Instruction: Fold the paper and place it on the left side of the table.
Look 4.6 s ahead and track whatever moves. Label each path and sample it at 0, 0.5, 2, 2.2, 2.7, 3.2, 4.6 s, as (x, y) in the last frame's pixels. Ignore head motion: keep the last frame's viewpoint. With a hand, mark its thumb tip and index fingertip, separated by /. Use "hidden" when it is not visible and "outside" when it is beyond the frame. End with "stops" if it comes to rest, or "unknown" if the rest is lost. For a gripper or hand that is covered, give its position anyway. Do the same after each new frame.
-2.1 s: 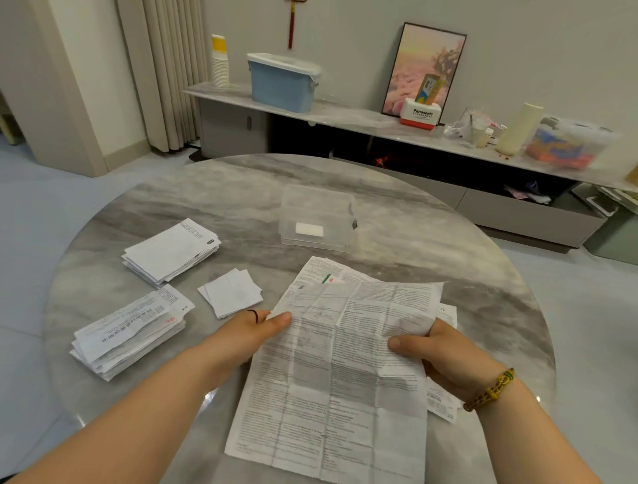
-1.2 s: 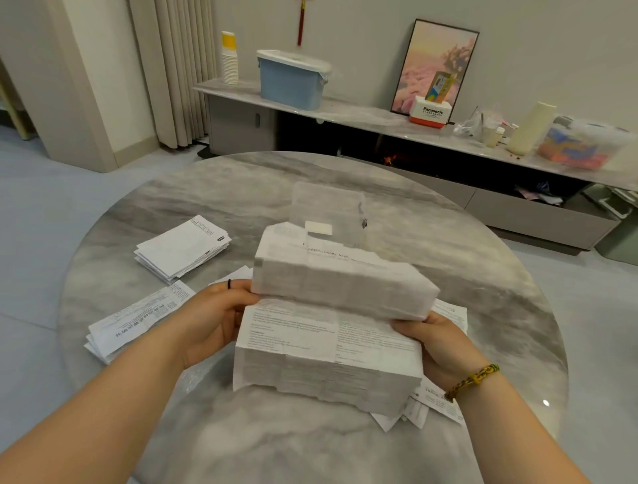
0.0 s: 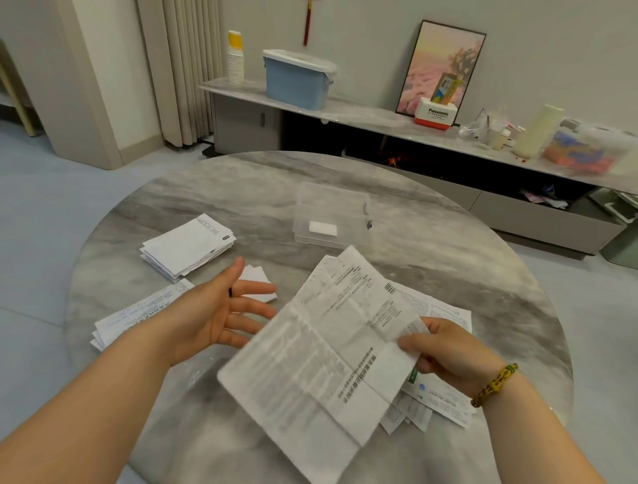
large white printed leaflet: (327, 361) (318, 322) (340, 353) (324, 312) (329, 335) (330, 329) (318, 294)
left hand: (247, 257)/(280, 293) (286, 309)/(298, 309) (293, 321)/(292, 309) (278, 295)/(276, 282) (301, 308)/(308, 303) (290, 316)/(311, 312) (182, 285)/(194, 276)
right hand: (388, 345)/(391, 345) (361, 328)/(350, 331) (374, 300)/(355, 306) (417, 284)/(359, 287) (335, 341)/(325, 327) (350, 328)/(337, 323) (344, 306)/(332, 292)

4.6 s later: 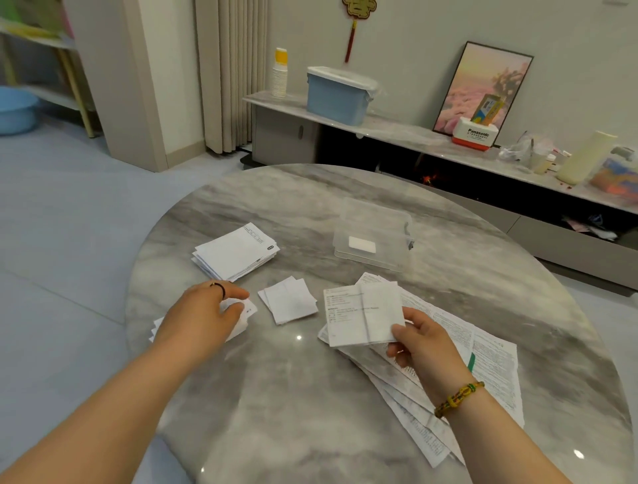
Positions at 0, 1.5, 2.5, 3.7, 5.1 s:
large white printed leaflet: (364, 313) (233, 248) stops
green-edged leaflet: (444, 339) (444, 339) (406, 337) (361, 321) (346, 327)
left hand: (236, 294)/(246, 285) (218, 298)/(232, 292) (323, 358)/(333, 320) (321, 312)/(337, 319) (308, 302)/(312, 289)
right hand: (389, 328)/(378, 313) (269, 234)/(270, 225) (405, 339)/(430, 314) (383, 325)/(383, 325) (376, 326)/(372, 333)

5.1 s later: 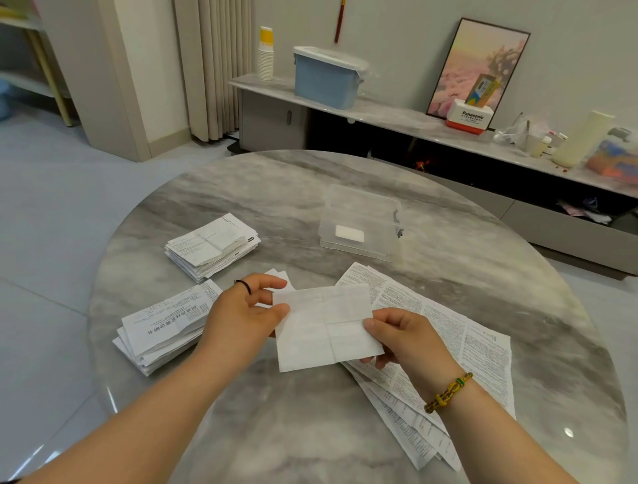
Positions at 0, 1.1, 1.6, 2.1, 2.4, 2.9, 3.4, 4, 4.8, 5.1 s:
green-edged leaflet: (326, 326) (207, 228) (208, 241) (213, 241) stops
long densely printed leaflet with blue dot: (444, 334) (444, 334) (444, 334) (444, 334) (444, 334) (403, 346) (398, 357) (388, 360) (373, 359) (366, 344)
left hand: (286, 299)/(288, 284) (182, 318)/(163, 262) (180, 317)/(165, 263) (189, 323)/(181, 265) (238, 307)/(238, 267) (305, 367)/(307, 319) (339, 335)/(323, 295) (335, 306)/(350, 305) (323, 279)/(294, 241) (324, 318)/(335, 312)
right hand: (361, 322)/(357, 330) (250, 213)/(239, 215) (240, 221)/(243, 218) (276, 216)/(279, 216) (352, 281)/(352, 274) (389, 336)/(419, 297) (385, 354)/(409, 301) (411, 305)/(432, 266) (419, 315)/(420, 319) (432, 303)/(429, 305)

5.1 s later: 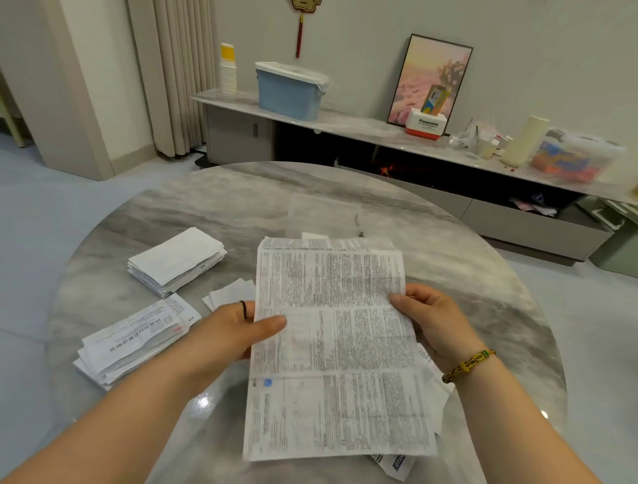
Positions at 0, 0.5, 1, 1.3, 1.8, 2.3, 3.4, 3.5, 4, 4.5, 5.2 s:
long densely printed leaflet with blue dot: (337, 344) (303, 354) (317, 354) (309, 347) (303, 365) (297, 312) (307, 341) (305, 344) (296, 330) (295, 368) (294, 330)
left hand: (284, 319)/(295, 313) (252, 305)/(270, 303) (257, 295)/(270, 310) (257, 306)/(260, 284) (268, 321)/(271, 306) (261, 304)/(276, 307) (251, 310)/(263, 321) (265, 311)/(271, 317) (262, 305)/(253, 288) (286, 336)/(292, 344) (269, 319)/(278, 324)
right hand: (385, 297)/(381, 299) (364, 327)/(351, 318) (370, 315)/(368, 314) (379, 284)/(349, 299) (358, 344)/(351, 344) (342, 322)/(331, 326) (347, 317)/(341, 319) (347, 314)/(339, 317) (330, 329)/(321, 326) (331, 337)/(328, 344) (321, 335)/(307, 341)

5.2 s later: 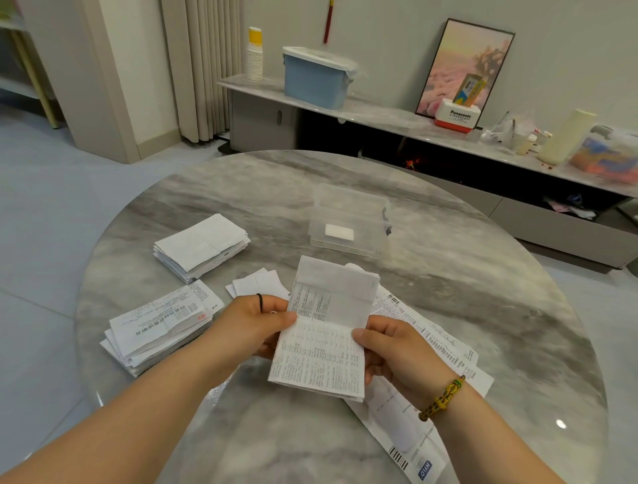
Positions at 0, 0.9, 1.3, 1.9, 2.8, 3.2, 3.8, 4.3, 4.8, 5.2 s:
long densely printed leaflet with blue dot: (325, 327) (314, 329) (299, 335) (148, 290) (149, 311) (138, 311) (145, 317) (144, 326) (132, 319) (144, 328)
pale pinkish printed leaflet: (399, 409) (399, 409) (399, 409) (399, 409) (399, 409) (399, 409) (399, 409) (372, 362) (369, 365) (362, 344)
left hand: (295, 313)/(305, 319) (293, 316)/(279, 309) (271, 322)/(256, 285) (141, 372)/(123, 273) (180, 349)/(141, 276) (192, 336)/(145, 261) (208, 324)/(185, 288) (216, 346)/(200, 319) (229, 307)/(224, 278) (282, 322)/(281, 296)
right hand: (348, 333)/(334, 338) (342, 333)/(328, 334) (331, 335)/(322, 335) (211, 286)/(194, 286) (185, 304)/(193, 279) (194, 291)/(209, 268) (308, 298)/(305, 289) (369, 332)/(392, 301) (398, 326)/(395, 326) (401, 315)/(399, 319)

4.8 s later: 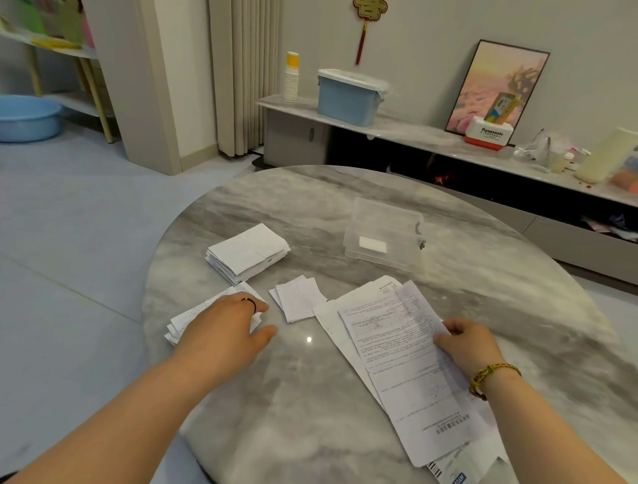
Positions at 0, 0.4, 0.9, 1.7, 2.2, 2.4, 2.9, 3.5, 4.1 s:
long densely printed leaflet with blue dot: (209, 311) (223, 319) stops
pale pinkish printed leaflet: (411, 369) (407, 344) (379, 332) (407, 329) (379, 312) (375, 308) (381, 341) (389, 328) (386, 344)
left hand: (280, 309)/(274, 282) (328, 324)/(325, 301) (338, 320)/(354, 321) (349, 286)/(375, 315) (333, 290)/(330, 271) (330, 293)/(327, 277) (350, 318)/(361, 327) (344, 322)/(366, 318) (350, 321)/(356, 319)
right hand: (433, 337)/(430, 337) (439, 325)/(439, 329) (406, 333)/(394, 324) (430, 319)/(424, 308) (464, 306)/(403, 301) (394, 331)/(393, 323) (411, 339)/(404, 339) (402, 338)/(390, 333) (410, 318)/(398, 315)

